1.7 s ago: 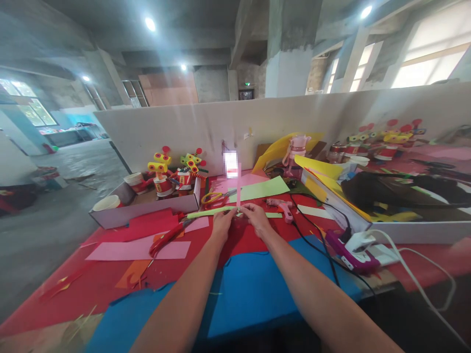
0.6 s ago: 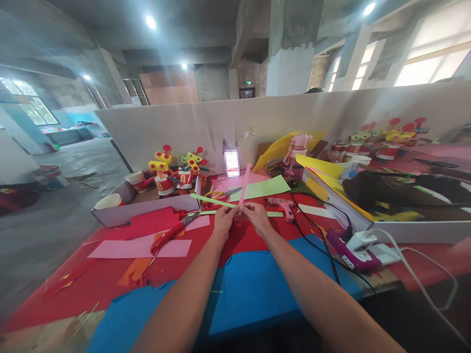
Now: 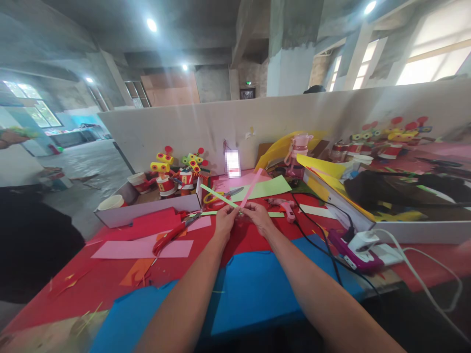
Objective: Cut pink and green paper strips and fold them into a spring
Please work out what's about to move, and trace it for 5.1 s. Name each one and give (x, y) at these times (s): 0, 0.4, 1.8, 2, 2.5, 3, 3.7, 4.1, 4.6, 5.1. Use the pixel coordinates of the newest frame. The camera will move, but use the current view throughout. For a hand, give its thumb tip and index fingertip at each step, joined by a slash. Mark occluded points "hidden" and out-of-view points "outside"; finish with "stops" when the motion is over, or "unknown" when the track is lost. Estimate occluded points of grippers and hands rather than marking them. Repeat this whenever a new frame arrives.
right hand: (239, 209)/(243, 210) (240, 208)/(243, 210) (242, 207)/(242, 208) (241, 207)/(241, 207) (241, 206)/(240, 207) (247, 202)/(246, 204) (241, 207)/(241, 210) stops

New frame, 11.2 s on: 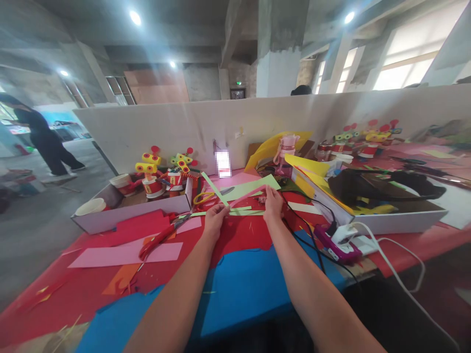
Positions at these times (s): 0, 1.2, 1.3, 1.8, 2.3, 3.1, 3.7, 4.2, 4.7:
right hand: (266, 184)/(261, 188) (231, 206)/(231, 208) (231, 206)/(232, 207) (231, 206)/(232, 207) (232, 206)/(231, 208) (230, 209)/(234, 209) (231, 206)/(235, 209) (237, 200)/(241, 205) (261, 186)/(264, 190)

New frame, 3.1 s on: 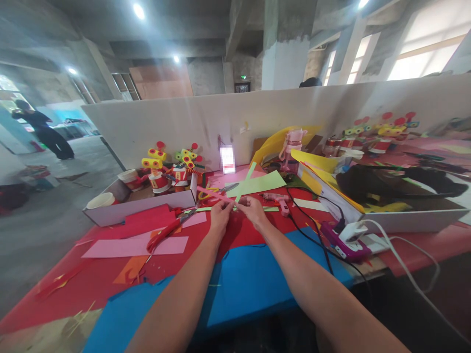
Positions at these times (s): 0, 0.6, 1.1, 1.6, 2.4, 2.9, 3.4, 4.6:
right hand: (235, 204)/(238, 204) (236, 202)/(239, 205) (242, 195)/(245, 200) (267, 181)/(269, 186) (237, 203)/(239, 204) stops

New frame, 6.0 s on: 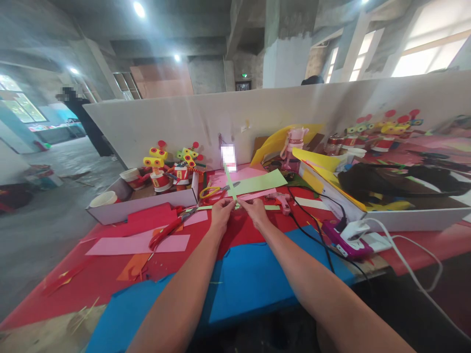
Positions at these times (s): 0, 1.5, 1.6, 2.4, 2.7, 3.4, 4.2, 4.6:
left hand: (238, 201)/(235, 203) (239, 202)/(237, 203) (239, 202)/(238, 202) (240, 200)/(239, 199) (237, 200)/(236, 201) (236, 199)/(234, 203) (227, 196)/(227, 201) (228, 191)/(243, 190)

